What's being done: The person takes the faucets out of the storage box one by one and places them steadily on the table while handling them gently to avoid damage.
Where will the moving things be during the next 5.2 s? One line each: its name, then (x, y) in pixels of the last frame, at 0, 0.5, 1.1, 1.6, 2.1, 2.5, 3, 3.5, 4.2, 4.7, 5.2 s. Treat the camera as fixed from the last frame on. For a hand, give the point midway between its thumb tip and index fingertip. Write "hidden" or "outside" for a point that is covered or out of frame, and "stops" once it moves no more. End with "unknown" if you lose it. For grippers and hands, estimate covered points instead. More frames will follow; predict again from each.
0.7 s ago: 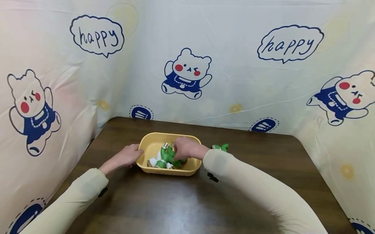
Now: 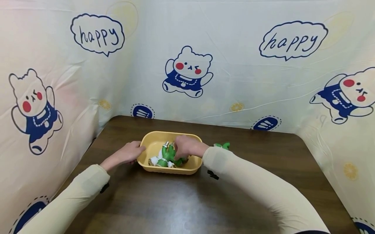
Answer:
green faucet: (169, 155) (168, 156) (168, 156) (168, 156) (168, 155) (168, 155) (169, 154) (171, 153) (173, 153) (174, 153) (176, 152)

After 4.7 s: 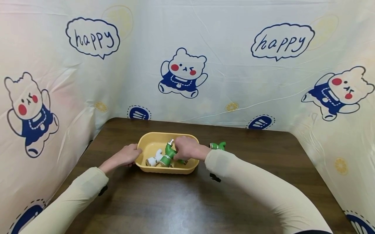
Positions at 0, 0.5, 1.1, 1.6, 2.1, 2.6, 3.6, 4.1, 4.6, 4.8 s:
green faucet: (171, 153) (173, 151) (176, 150) (179, 148) (182, 146) (185, 145) (194, 142) (199, 141) (203, 139) (206, 139)
right hand: (172, 157) (174, 156) (177, 155) (179, 154) (183, 150) (186, 150) (195, 146) (200, 147) (206, 145) (208, 145)

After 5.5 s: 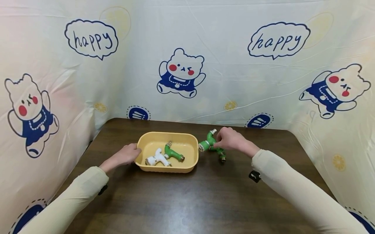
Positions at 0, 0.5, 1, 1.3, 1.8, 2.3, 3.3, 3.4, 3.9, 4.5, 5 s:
green faucet: (211, 141) (215, 143) (218, 144) (220, 146) (223, 148) (225, 149) (232, 150) (233, 150) (237, 149) (241, 149) (245, 149)
right hand: (213, 145) (217, 148) (219, 151) (221, 153) (224, 154) (226, 157) (233, 158) (233, 157) (237, 156) (241, 157) (244, 156)

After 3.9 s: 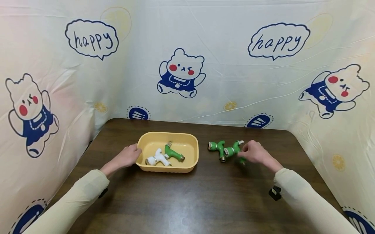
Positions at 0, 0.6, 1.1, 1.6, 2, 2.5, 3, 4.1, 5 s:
green faucet: (237, 149) (241, 149) (245, 149) (247, 150) stops
right hand: (237, 156) (241, 157) (244, 156) (246, 157) (248, 156) (247, 156) (247, 156) (246, 157) (249, 151)

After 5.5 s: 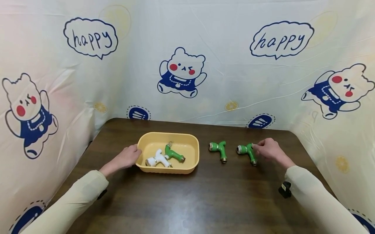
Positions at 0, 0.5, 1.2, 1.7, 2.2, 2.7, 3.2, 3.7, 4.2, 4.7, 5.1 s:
right hand: (249, 149) (248, 145) (244, 142) (242, 139) (237, 137) (235, 134) (223, 129) (214, 129) (205, 131) (198, 131) (192, 134)

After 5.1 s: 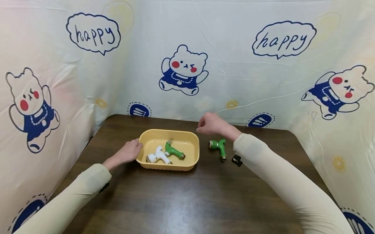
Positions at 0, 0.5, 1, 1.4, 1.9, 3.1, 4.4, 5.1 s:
right hand: (193, 132) (187, 133) (181, 134) (179, 136) (177, 140) (172, 147) (170, 151) (172, 152)

